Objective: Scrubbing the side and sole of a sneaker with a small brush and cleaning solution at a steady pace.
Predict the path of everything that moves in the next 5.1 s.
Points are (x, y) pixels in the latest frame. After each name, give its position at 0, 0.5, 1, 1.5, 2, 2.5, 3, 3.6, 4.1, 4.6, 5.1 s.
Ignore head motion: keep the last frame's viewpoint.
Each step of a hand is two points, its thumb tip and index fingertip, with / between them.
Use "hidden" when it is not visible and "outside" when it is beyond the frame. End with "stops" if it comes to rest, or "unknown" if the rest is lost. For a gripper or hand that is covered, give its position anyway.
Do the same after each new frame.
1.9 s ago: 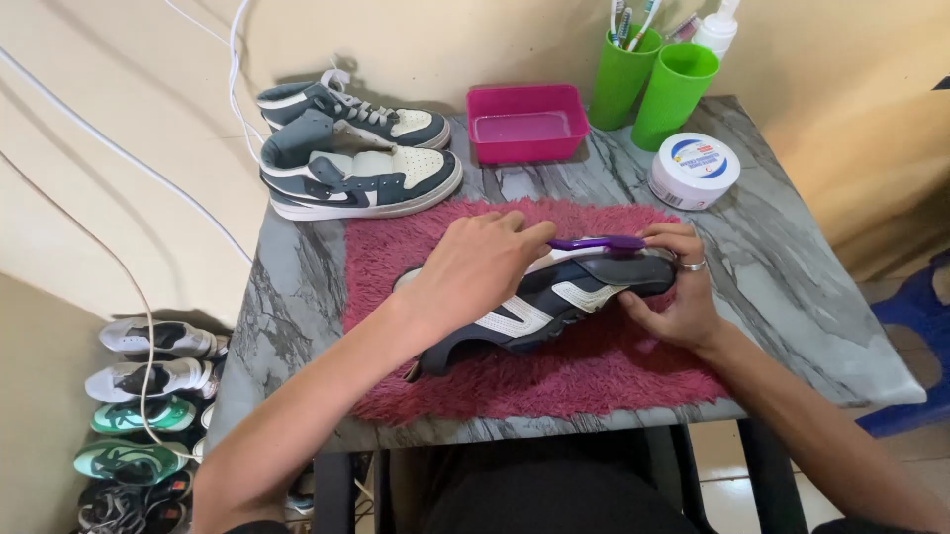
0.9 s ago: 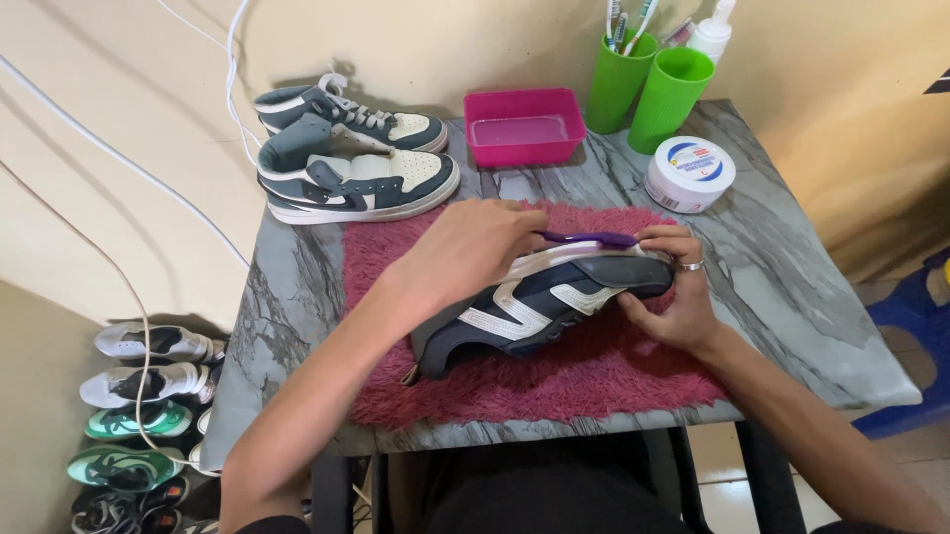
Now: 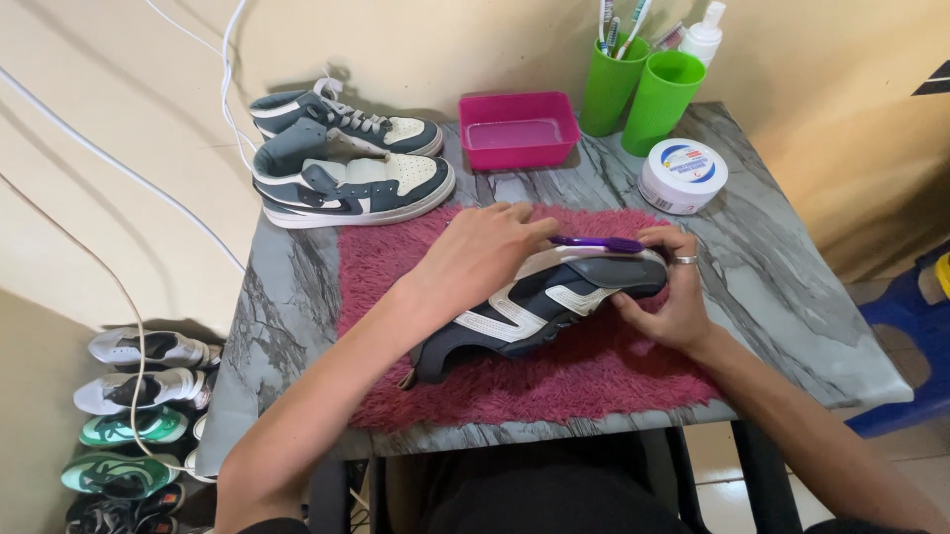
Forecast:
purple toothbrush: (582, 242) (576, 238) (545, 240) (575, 241) (583, 240) (569, 243) (533, 243) (548, 242) (579, 243) (589, 246) (545, 238)
left hand: (538, 244)/(542, 239) (531, 244)/(534, 241) (502, 243)/(505, 248) (534, 241)/(532, 240) (542, 243)/(542, 247) (532, 244)/(538, 247) (492, 248)/(503, 251) (509, 247)/(521, 249) (544, 246)/(553, 246) (554, 251)/(562, 251) (505, 241)/(514, 243)

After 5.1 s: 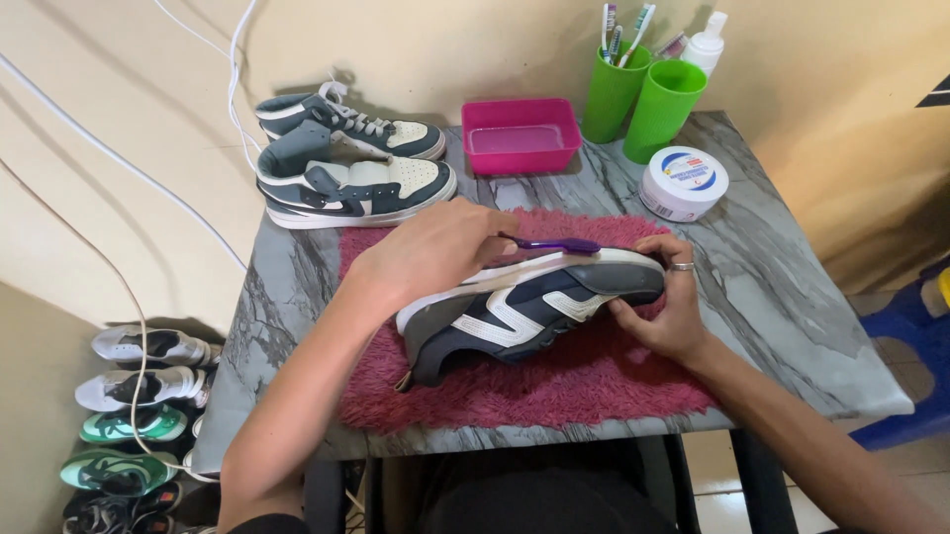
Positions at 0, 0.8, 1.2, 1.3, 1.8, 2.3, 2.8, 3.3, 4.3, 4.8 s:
purple toothbrush: (542, 243) (536, 242) (549, 245) (532, 248) (558, 246) (511, 248) (519, 245) (538, 252) (499, 258) (542, 253)
left hand: (502, 245)/(511, 248) (496, 247)/(502, 254) (509, 252)/(518, 258) (492, 257)/(502, 261) (518, 255)/(526, 257) (470, 255)/(486, 257) (481, 252)/(498, 254) (497, 251)/(514, 254) (467, 255)/(483, 259) (505, 257)/(517, 255)

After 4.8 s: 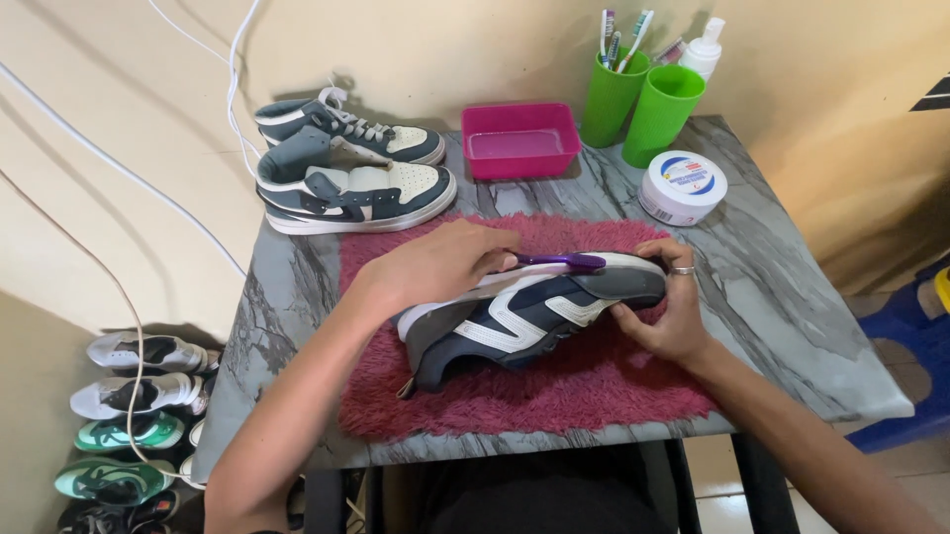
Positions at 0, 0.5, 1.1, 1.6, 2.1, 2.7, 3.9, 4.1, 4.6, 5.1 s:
purple toothbrush: (545, 260) (564, 253) (562, 254) (576, 256) (605, 258) (606, 257) (559, 250) (569, 249) (585, 253) (497, 128)
left hand: (508, 264)/(519, 262) (529, 260)/(540, 259) (518, 260)/(526, 263) (537, 257)/(541, 255) (560, 257)/(570, 248) (567, 258)/(566, 252) (522, 254)/(524, 255) (530, 252)/(535, 256) (556, 257)/(554, 260) (472, 129)/(470, 125)

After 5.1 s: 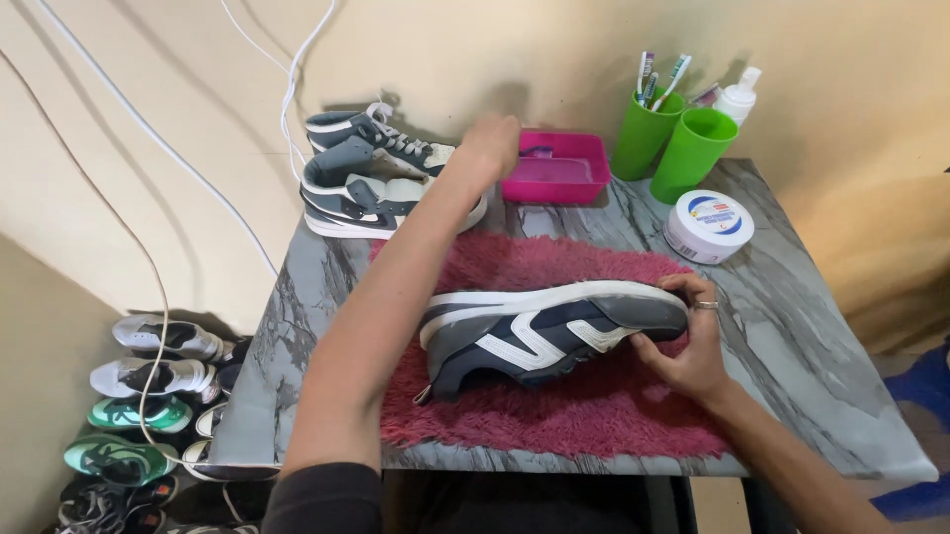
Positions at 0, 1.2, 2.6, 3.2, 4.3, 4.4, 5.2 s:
purple toothbrush: (530, 153) (545, 164) (516, 282) (510, 287) (473, 289) (455, 286) (448, 283)
left hand: (506, 151)/(505, 148) (528, 158)/(527, 151) (485, 283)/(485, 280) (479, 285)/(481, 283) (458, 292)/(439, 290) (439, 286)/(418, 287) (431, 283)/(408, 286)

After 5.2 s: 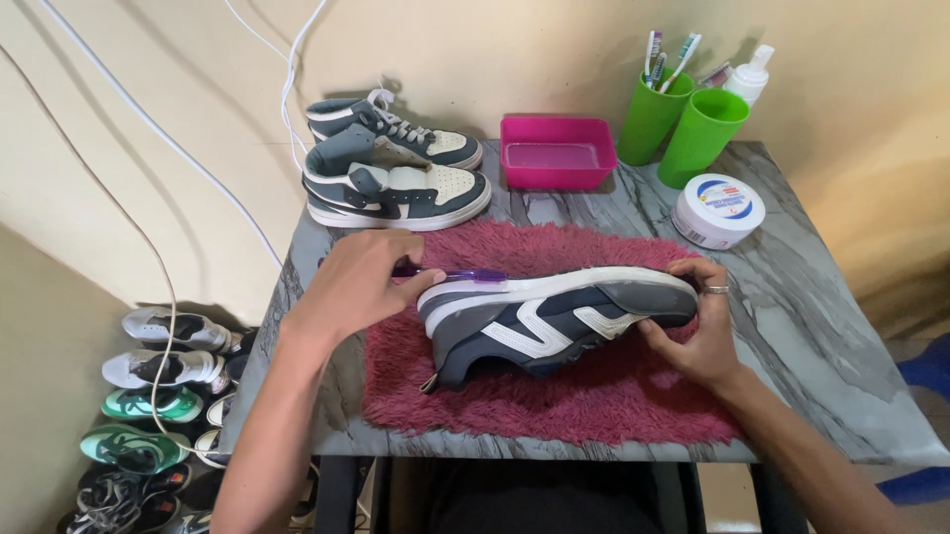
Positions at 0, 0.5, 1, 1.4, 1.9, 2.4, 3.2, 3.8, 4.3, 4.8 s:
purple toothbrush: (453, 274) (491, 276) (463, 274) (463, 275) (475, 281) (449, 281) (448, 280) (445, 267) (438, 279) (457, 288)
left hand: (436, 275)/(412, 278) (477, 279)/(456, 279) (448, 274)/(425, 275) (447, 278)/(421, 281) (463, 284)/(439, 285) (436, 283)/(409, 291) (434, 285)/(410, 292) (428, 271)/(428, 274) (412, 281)/(428, 285) (427, 291)/(444, 297)

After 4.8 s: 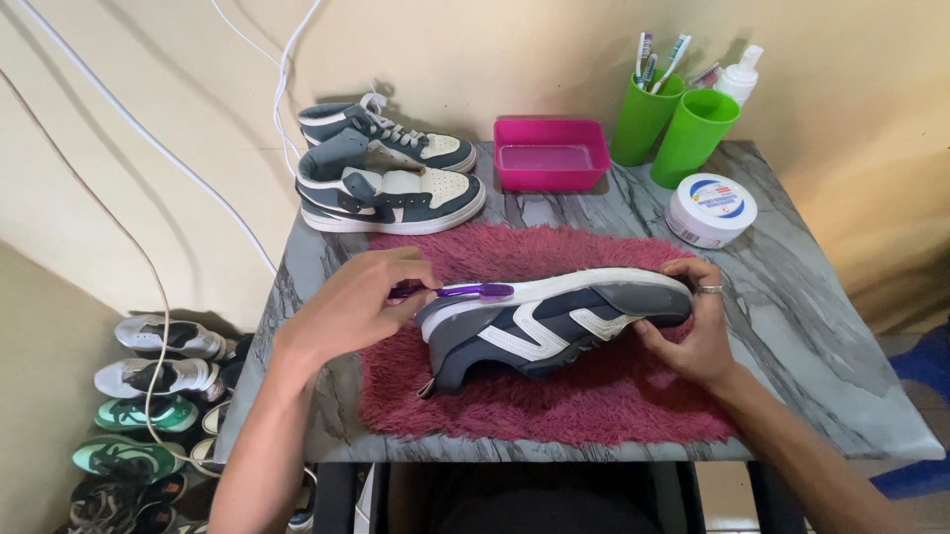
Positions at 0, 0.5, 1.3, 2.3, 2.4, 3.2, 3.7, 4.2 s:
purple toothbrush: (454, 291) (464, 290) (462, 295) (428, 291) (440, 292) (433, 301) (445, 298) (447, 288)
left hand: (424, 294)/(441, 300) (438, 295)/(446, 299) (434, 299)/(440, 304) (401, 292)/(412, 300) (414, 289)/(426, 298) (403, 299)/(419, 305) (421, 298)/(434, 305) (425, 289)/(438, 297)

